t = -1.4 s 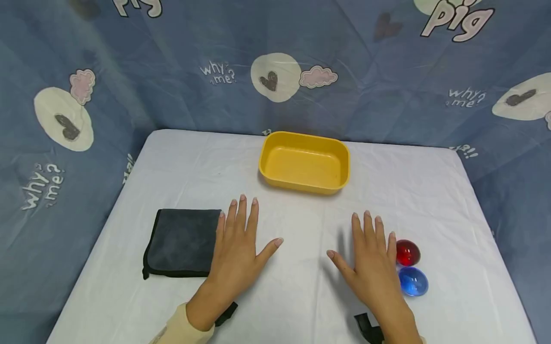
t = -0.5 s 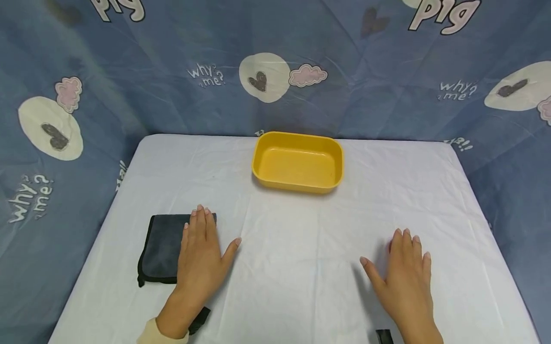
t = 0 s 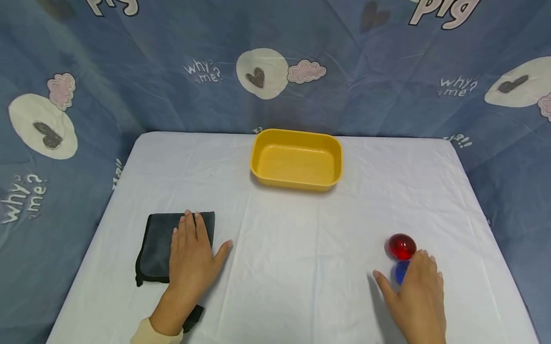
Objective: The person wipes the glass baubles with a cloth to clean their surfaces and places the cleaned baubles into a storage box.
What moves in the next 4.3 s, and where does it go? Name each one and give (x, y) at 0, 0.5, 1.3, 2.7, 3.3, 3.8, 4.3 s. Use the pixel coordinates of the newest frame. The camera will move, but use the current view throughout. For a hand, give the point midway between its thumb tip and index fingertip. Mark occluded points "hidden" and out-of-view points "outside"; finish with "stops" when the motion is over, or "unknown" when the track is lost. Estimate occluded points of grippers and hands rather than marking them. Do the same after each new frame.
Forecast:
dark gray cloth: (170, 247) (170, 247) (174, 245) (232, 230) (261, 236) (257, 237) (264, 235)
blue glass ball: (404, 273) (404, 273) (413, 275) (356, 271) (286, 248) (275, 244) (271, 245)
left hand: (206, 228) (209, 232) (198, 233) (209, 220) (244, 224) (231, 218) (248, 225)
right hand: (388, 263) (392, 273) (405, 275) (344, 266) (278, 244) (267, 237) (262, 237)

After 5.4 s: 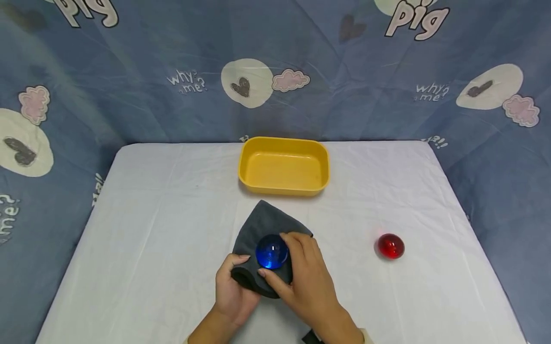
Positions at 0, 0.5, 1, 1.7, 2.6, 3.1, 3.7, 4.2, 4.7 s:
dark gray cloth: (269, 245) (264, 250) (262, 250) (262, 257) (266, 255) (260, 250) stops
left hand: (249, 246) (246, 251) (244, 248) (242, 242) (245, 238) (237, 231) (238, 232) (236, 230) (234, 230)

